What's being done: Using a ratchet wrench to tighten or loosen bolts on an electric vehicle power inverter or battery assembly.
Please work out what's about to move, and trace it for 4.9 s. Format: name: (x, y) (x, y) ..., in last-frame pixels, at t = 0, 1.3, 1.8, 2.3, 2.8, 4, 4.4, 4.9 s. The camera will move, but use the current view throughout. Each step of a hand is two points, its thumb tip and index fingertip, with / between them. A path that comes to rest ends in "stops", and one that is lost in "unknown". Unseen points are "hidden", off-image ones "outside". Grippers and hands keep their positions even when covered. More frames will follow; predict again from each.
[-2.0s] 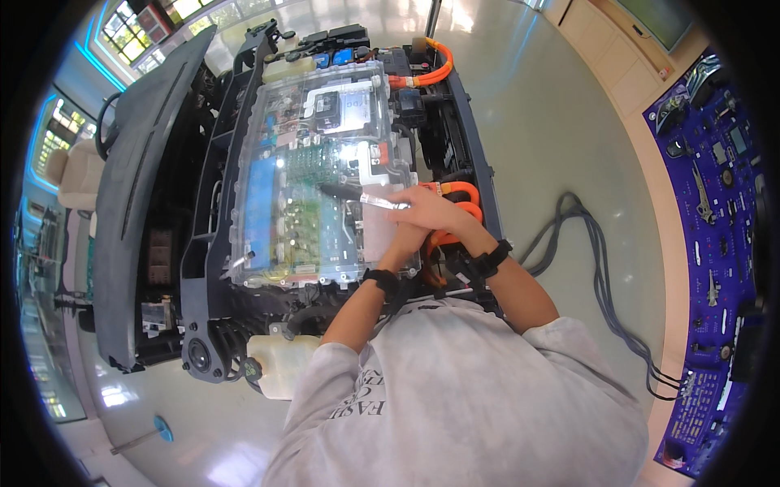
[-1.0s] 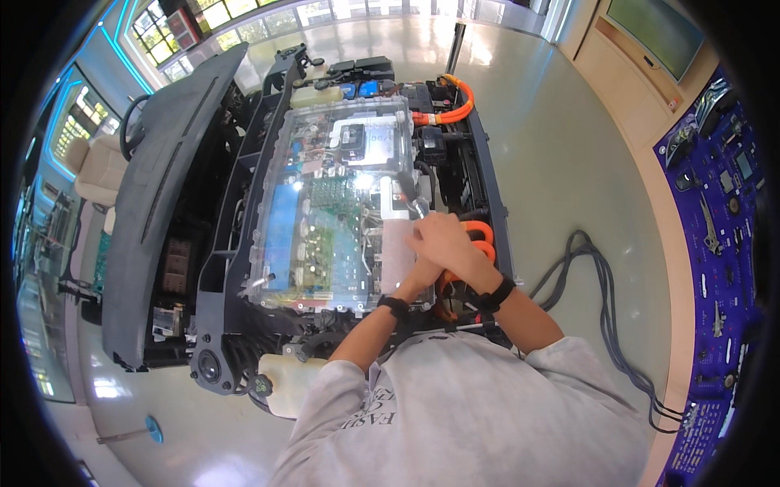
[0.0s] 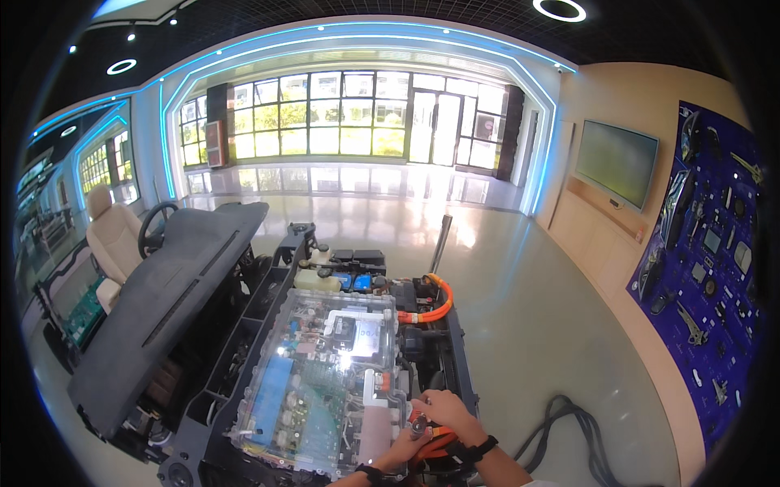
ratchet wrench with black grip: (416, 399) (377, 413) (443, 415) (407, 407) (416, 404) (440, 403) (458, 412) (386, 425)
left hand: (433, 438)/(434, 435) (423, 432)/(426, 437) (430, 434)/(432, 439) (428, 432)/(430, 430) (429, 433)/(431, 433) (451, 429)/(450, 428) (450, 431)/(443, 437) (447, 434)/(443, 427)
right hand: (413, 405)/(424, 407) (380, 434)/(390, 430) (433, 416)/(442, 417) (400, 417)/(408, 408) (412, 418)/(413, 410) (428, 411)/(432, 411) (447, 406)/(456, 406) (388, 439)/(385, 430)

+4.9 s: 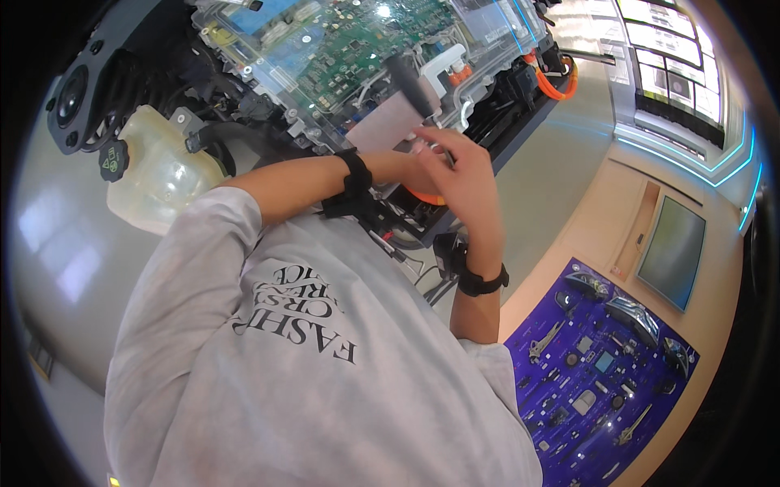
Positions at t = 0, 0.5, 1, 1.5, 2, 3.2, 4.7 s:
ratchet wrench with black grip: (429, 121) (477, 209) (417, 109) (471, 185) (454, 107) (508, 164) (469, 193)
left hand: (462, 197)/(464, 184) (459, 201)/(448, 194) (442, 189)/(454, 174) (452, 186)/(452, 183) (443, 169)/(446, 162) outside (449, 172)/(442, 172)
right hand: (427, 148)/(430, 130) (486, 211)/(475, 207) (412, 133)/(416, 134) (473, 175)/(463, 183) (443, 128)/(446, 126) (482, 149)/(485, 153) (484, 180)/(486, 176)

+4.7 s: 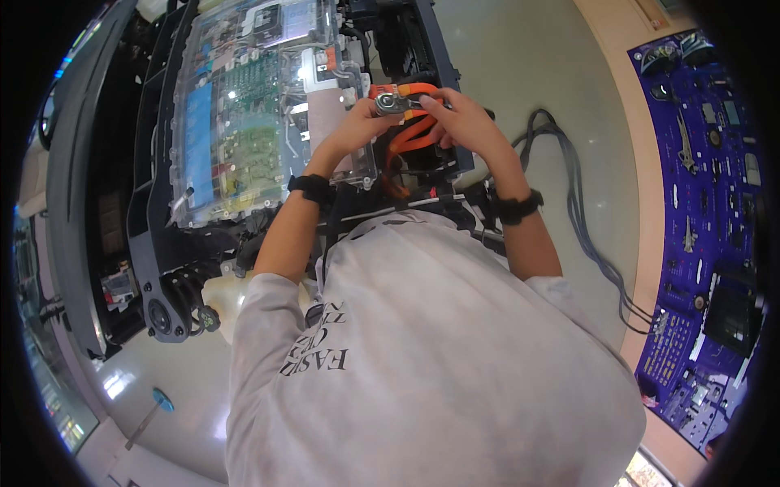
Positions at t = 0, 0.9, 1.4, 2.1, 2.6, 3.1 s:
ratchet wrench with black grip: (425, 106) (417, 80) (321, 83) (397, 81) (327, 108) (369, 69)
left hand: (394, 114)/(394, 119) (392, 116)/(392, 112) (387, 118)/(391, 112) (399, 113)/(403, 112) (395, 116)/(402, 109) (399, 115)/(402, 105)
right hand: (409, 88)/(422, 81) (404, 83)/(420, 95) (316, 111)/(317, 77) (384, 92)/(404, 91) (326, 139)/(342, 128) (378, 82)/(383, 79)

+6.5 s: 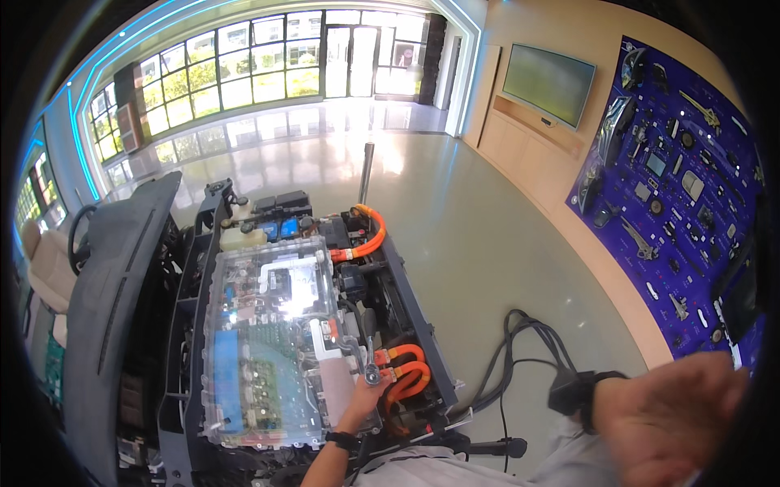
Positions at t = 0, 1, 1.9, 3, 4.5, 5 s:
ratchet wrench with black grip: (370, 347) (330, 408) (323, 405) (344, 364) (388, 360) (338, 376)
left hand: (393, 384)/(395, 383) (387, 390)/(390, 385) (383, 397)/(383, 391) (387, 386)/(391, 380) (398, 384)/(399, 380) (398, 386)/(397, 374)

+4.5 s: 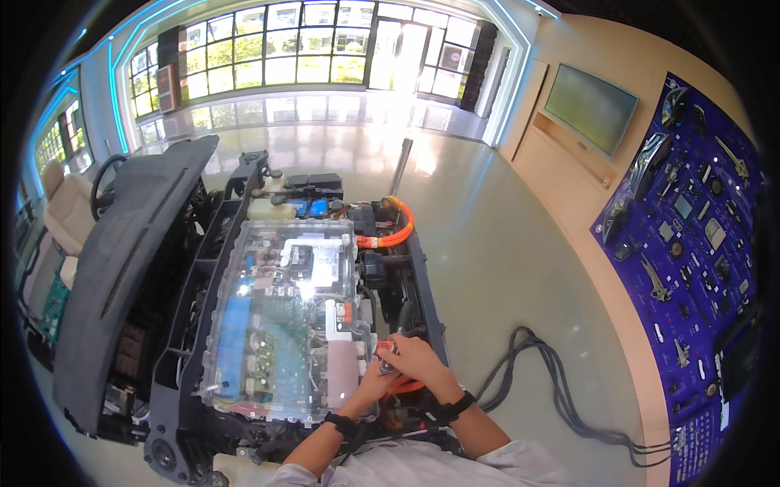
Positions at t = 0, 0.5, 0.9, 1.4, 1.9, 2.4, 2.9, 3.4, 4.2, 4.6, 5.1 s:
ratchet wrench with black grip: (399, 345) (348, 351) (426, 364) (336, 354) (429, 359) (427, 348) (417, 337) (334, 349) (355, 372) (395, 325) (339, 375)
left hand: (403, 370)/(405, 366) (404, 371)/(405, 359) (411, 373)/(414, 367) (399, 376)/(398, 356) (412, 372)/(408, 373) (242, 355)/(246, 351) (356, 355)/(356, 329) (399, 363)/(401, 354) (402, 360)/(402, 351) (400, 361)/(397, 349) (393, 362)/(392, 353)
right hand: (384, 352)/(395, 348) (359, 367)/(356, 364) (413, 357)/(420, 362) (361, 377)/(357, 370) (420, 363)/(425, 358) (475, 380)/(472, 372) (424, 334)/(421, 342) (348, 361)/(347, 350) (367, 384)/(367, 383) (381, 334)/(381, 345) (353, 386)/(361, 385)

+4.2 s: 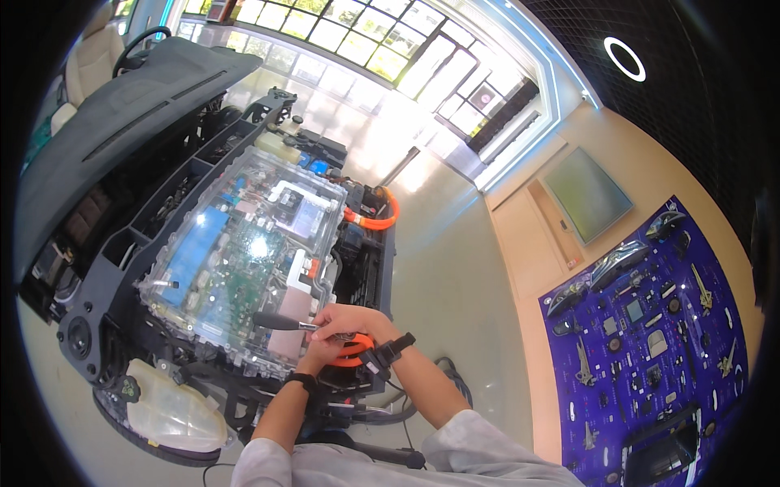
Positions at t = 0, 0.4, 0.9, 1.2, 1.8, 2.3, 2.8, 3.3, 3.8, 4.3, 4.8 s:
ratchet wrench with black grip: (301, 325) (355, 295) (284, 323) (309, 290) (340, 283) (324, 279) (328, 294) (306, 292) (347, 293) (300, 305) (346, 293)
left hand: (348, 332)/(350, 323) (347, 331)/(346, 319) (339, 331)/(339, 322) (344, 323)/(343, 313) (351, 331)/(348, 328) (347, 322)/(335, 294) (342, 339)/(344, 325) (339, 331)/(339, 318) (345, 334)/(345, 331) (348, 341)/(349, 328) (346, 340)/(345, 324)
right hand: (315, 337)/(314, 338) (342, 297)/(337, 307) (300, 335)/(307, 338) (314, 302)/(315, 313) (332, 299)/(330, 298) (325, 292)/(326, 305) (330, 303)/(329, 309) (310, 310)/(307, 320) (342, 300)/(336, 300) (309, 324)/(303, 325) (337, 304)/(334, 305)

